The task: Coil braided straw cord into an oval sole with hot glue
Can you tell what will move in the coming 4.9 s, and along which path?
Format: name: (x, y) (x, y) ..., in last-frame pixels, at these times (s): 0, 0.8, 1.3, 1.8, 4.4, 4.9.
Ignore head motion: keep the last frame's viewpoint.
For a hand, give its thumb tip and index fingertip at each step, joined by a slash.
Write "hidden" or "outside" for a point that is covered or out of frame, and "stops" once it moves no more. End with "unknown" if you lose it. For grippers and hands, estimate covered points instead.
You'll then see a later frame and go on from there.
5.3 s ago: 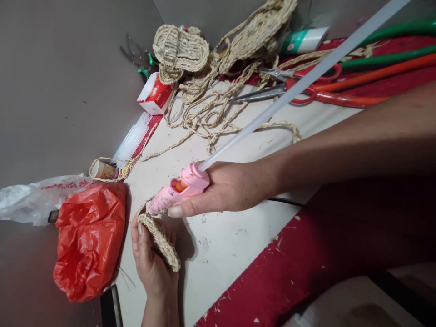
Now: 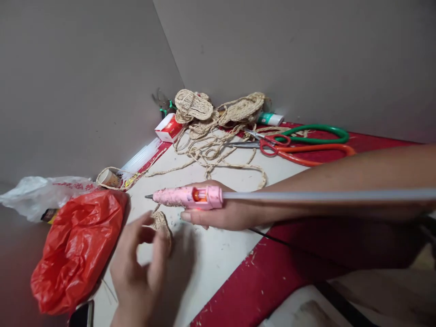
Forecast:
coiled oval straw sole: (162, 228) (152, 238) (154, 260) (152, 267) (150, 262) (149, 263)
left hand: (168, 235)/(154, 221) (150, 223)/(149, 218) (146, 230)/(152, 233) (146, 236)/(151, 236) (147, 235)/(146, 249) (146, 234)/(148, 239)
right hand: (185, 220)/(183, 221) (181, 217)/(197, 229) (183, 225)/(200, 236) (184, 228)/(202, 238) unknown

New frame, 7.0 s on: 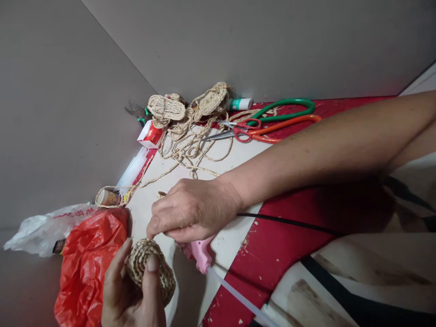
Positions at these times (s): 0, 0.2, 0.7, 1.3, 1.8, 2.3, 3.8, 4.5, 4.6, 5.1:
coiled oval straw sole: (151, 271) (152, 270) (151, 269) (153, 269) (154, 266) (155, 251) (150, 239) (150, 239) (149, 238) (144, 236)
braided straw cord: (151, 238) (154, 237) (158, 235) (157, 234) (160, 233) (159, 228) (161, 230) (162, 233) (162, 235) (164, 236)
left hand: (155, 256)/(124, 244) (153, 255)/(125, 245) (143, 253)/(122, 245) (141, 248)/(126, 239) (141, 247)/(126, 237) (145, 238)/(126, 230) (141, 231)/(119, 230) (141, 229)/(121, 227) (140, 229)/(119, 228) (137, 231)/(116, 233)
right hand: (170, 229)/(152, 240) (170, 229)/(153, 239) (171, 233)/(147, 239) (170, 231)/(156, 233) (171, 232)/(157, 235) (169, 228)/(159, 230) (171, 231)/(147, 227) (172, 232)/(169, 235) (174, 233)/(170, 239) (173, 238)/(162, 241)

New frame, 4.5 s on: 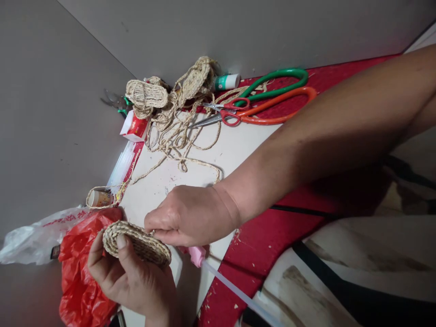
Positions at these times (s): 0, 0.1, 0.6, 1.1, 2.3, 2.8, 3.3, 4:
coiled oval straw sole: (137, 244) (135, 244) (129, 243) (122, 234) (128, 232) (130, 237) (133, 240) (133, 243)
braided straw cord: (153, 233) (154, 234) (156, 235) (145, 215) (161, 210) (156, 221) (160, 224) (159, 223)
left hand: (126, 235)/(104, 236) (124, 236)/(101, 239) (121, 238)/(97, 244) (100, 248)/(85, 241) unknown
right hand: (159, 234)/(157, 237) (161, 235)/(159, 241) (161, 240)/(151, 244) (155, 218)/(134, 220) (155, 211)/(136, 218) (156, 216)/(135, 222) (158, 220)/(139, 225) (158, 219)/(138, 225)

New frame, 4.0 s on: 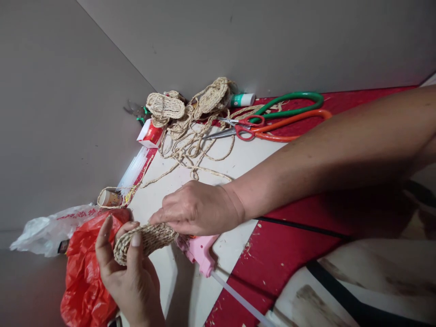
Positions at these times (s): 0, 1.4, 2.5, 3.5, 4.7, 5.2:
coiled oval straw sole: (145, 242) (148, 224) (156, 222) (158, 224) (155, 235) (159, 239)
braided straw cord: (172, 225) (218, 166) stops
left hand: (137, 231)/(108, 220) (154, 226)/(149, 224) (155, 224)/(141, 212) (162, 222)/(152, 214) (155, 245)/(139, 219) (156, 230)/(155, 226)
right hand: (170, 221)/(151, 225) (169, 232)/(149, 209) (168, 211)/(169, 218) (171, 230)/(162, 210) (172, 237)/(156, 218) (176, 237)/(164, 224)

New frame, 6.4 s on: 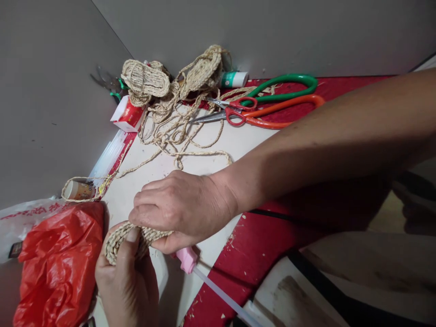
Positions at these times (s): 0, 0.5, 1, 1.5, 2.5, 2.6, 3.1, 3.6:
coiled oval straw sole: (136, 240) (136, 241) (133, 241) (100, 253) (69, 207) (80, 212) (105, 237) (110, 227)
left hand: (132, 229)/(134, 227) (131, 229)/(135, 226) (129, 228)/(130, 223) (94, 244)/(88, 247) (116, 238)/(130, 235) (122, 235)/(124, 220) (122, 234)/(113, 218) (119, 225)/(115, 208)
right hand: (151, 238)/(143, 224) (151, 241)/(143, 226) (153, 240)/(131, 223) (142, 236)/(114, 212) (123, 178)/(109, 179) (128, 186)/(115, 186) (144, 218)/(132, 216) (146, 213)/(131, 212)

